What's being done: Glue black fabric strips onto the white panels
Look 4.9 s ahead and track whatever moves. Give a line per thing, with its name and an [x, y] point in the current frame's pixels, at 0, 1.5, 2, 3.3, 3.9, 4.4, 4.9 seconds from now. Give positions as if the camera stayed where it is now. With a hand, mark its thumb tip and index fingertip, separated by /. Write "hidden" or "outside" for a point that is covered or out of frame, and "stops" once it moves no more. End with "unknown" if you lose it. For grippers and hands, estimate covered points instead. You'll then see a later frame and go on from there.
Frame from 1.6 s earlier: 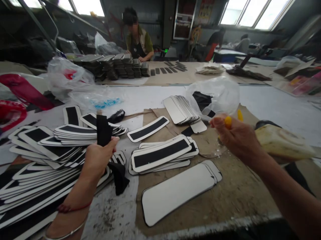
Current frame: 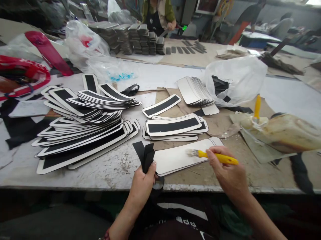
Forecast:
yellow-handled glue brush: [213, 156] [230, 150] [170, 152] [203, 143] stops
bunch of black fabric strips: [146, 157] [132, 166] [143, 153] [146, 153] [150, 158] [177, 173] [155, 157]
white panel: [183, 157] [183, 157] [184, 154] [180, 155] [184, 156] [190, 153] [184, 157]
black fabric strip: hidden [222, 164] [179, 162] [179, 155] [182, 156] [188, 154] [184, 157]
left hand: [156, 161]/[155, 175] [150, 171]/[149, 170] [155, 161]/[155, 167] [161, 162]/[154, 169] [161, 162]/[155, 163] [169, 170]/[168, 162] [165, 161]/[157, 163]
right hand: [206, 151]/[206, 154] [210, 154]/[218, 160] [164, 158]/[170, 161] [198, 145]/[203, 145] stops

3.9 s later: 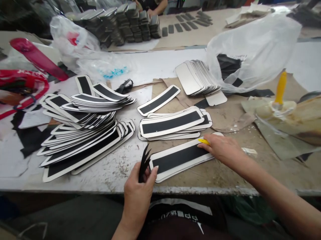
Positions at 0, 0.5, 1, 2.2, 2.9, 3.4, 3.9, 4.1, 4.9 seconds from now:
yellow-handled glue brush: [207, 143] [206, 142] [206, 142] [237, 152] [251, 180] [280, 181] [271, 185] [259, 184] [254, 185]
bunch of black fabric strips: [144, 163] [171, 183] [150, 163] hidden [136, 163] [126, 165] [123, 169] [121, 169] [125, 163]
white panel: [183, 157] [189, 156] [184, 159] [181, 161] [186, 168] [207, 159] [195, 172] [189, 174] [190, 169]
black fabric strip: [182, 157] [187, 156] [183, 158] [181, 161] [186, 168] [206, 160] [195, 172] [189, 174] [190, 169]
left hand: [157, 167]/[150, 168] [162, 180]/[159, 171] [159, 167]/[153, 168] unknown
right hand: [201, 144]/[207, 144] [201, 144]/[205, 144] [201, 144]/[206, 144] [221, 147]/[226, 149] [229, 157]/[237, 164] [254, 159]/[257, 165] [247, 164]/[245, 167] [232, 165]/[238, 170] [238, 158]/[239, 165]

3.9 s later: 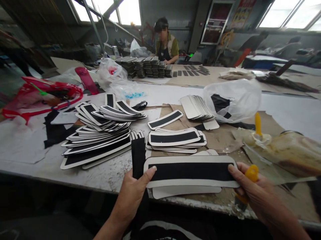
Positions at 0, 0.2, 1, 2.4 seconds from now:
yellow-handled glue brush: [247, 188] [238, 186] [235, 187] [231, 182]
white panel: [191, 171] [185, 173] [187, 170] [181, 165]
black fabric strip: [191, 171] [185, 173] [187, 170] [181, 165]
right hand: [229, 169]/[230, 175] [218, 169]/[224, 177] [222, 164]/[225, 173] [219, 161]/[222, 168]

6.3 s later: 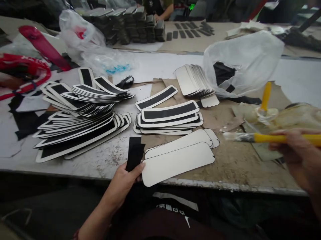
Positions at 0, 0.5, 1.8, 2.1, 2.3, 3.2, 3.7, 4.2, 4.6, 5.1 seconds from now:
yellow-handled glue brush: [273, 138] [180, 171] [242, 182] [155, 172] [153, 178] [186, 205] [203, 190] [273, 180] [164, 166] [156, 155]
bunch of black fabric strips: [135, 153] [136, 156] [115, 156] [121, 169] [124, 173] [131, 185] [143, 188] [124, 172] [129, 160] [128, 156]
white panel: [178, 165] [179, 162] [179, 166] [179, 166] [179, 166] [179, 166] [179, 166] [176, 164] [175, 163] [173, 160]
black fabric strip: hidden hidden hidden hidden hidden [151, 191] [169, 186] [244, 199] [163, 177] [160, 166]
left hand: [147, 162]/[142, 170] [144, 164]/[140, 174] [128, 162]/[135, 166] [131, 179]/[142, 195] [137, 185]/[146, 203] [152, 197]/[162, 202] [161, 206]/[166, 212] [142, 177]/[142, 180] [142, 169]/[140, 177] [139, 164]/[138, 172]
right hand: [275, 140]/[270, 139] [180, 168]/[178, 167] [230, 175]/[219, 170] [139, 178]/[146, 179] [130, 181]/[139, 184] [168, 182]/[167, 176] [191, 165]/[195, 170] [235, 171]/[233, 166] [155, 169]/[163, 174] [150, 159]/[155, 160]

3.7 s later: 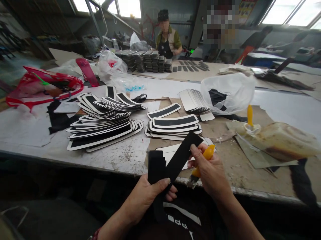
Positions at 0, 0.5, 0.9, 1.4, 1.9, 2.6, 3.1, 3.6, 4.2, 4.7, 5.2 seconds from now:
yellow-handled glue brush: [201, 165] [247, 160] [171, 158] [163, 153] [164, 154] [207, 153] [205, 152] [206, 150] [232, 148] [224, 172] [227, 166]
bunch of black fabric strips: [156, 167] [139, 160] [143, 152] [142, 150] [146, 149] [145, 152] stops
black fabric strip: [177, 165] [231, 177] [170, 167] [166, 161] [171, 161] [178, 160] [177, 160] [177, 161] [178, 159] [185, 157] [180, 160]
left hand: [171, 178]/[173, 187] [153, 165]/[151, 170] [153, 159]/[150, 167] [151, 156]/[149, 164] [156, 155]/[155, 160] [156, 160]/[149, 170] [158, 160]/[150, 169] [158, 161]/[150, 168] [155, 159]/[150, 165] [152, 158]/[151, 164] unknown
right hand: [192, 147]/[195, 154] [223, 157]/[223, 156] [164, 160]/[169, 165] [158, 155]/[162, 158] [161, 157]/[166, 157] [202, 152]/[207, 155] [200, 152]/[205, 153] [200, 152]/[206, 151] [218, 143]/[223, 154] [216, 149]/[222, 162] [216, 149]/[221, 161]

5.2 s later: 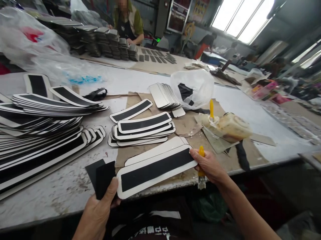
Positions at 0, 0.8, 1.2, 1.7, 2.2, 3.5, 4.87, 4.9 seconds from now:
yellow-handled glue brush: [202, 167] [206, 172] [212, 170] [210, 170] [208, 175] [194, 171] [171, 120] [172, 119]
bunch of black fabric strips: [105, 178] [109, 177] [114, 175] [116, 174] [117, 179] [94, 174] [97, 123] [91, 120]
white panel: [156, 171] [170, 171] [168, 171] [169, 172] [168, 176] [150, 171] [140, 124] [138, 124]
black fabric strip: [156, 171] [170, 170] [168, 171] [169, 171] [168, 175] [150, 171] [140, 124] [138, 124]
right hand: [191, 151]/[195, 162] [197, 154]/[200, 163] [198, 156]/[202, 164] [194, 162]/[204, 171] [194, 171]/[204, 183] [187, 154]/[191, 165] [167, 119]/[172, 123] [168, 118]/[172, 122]

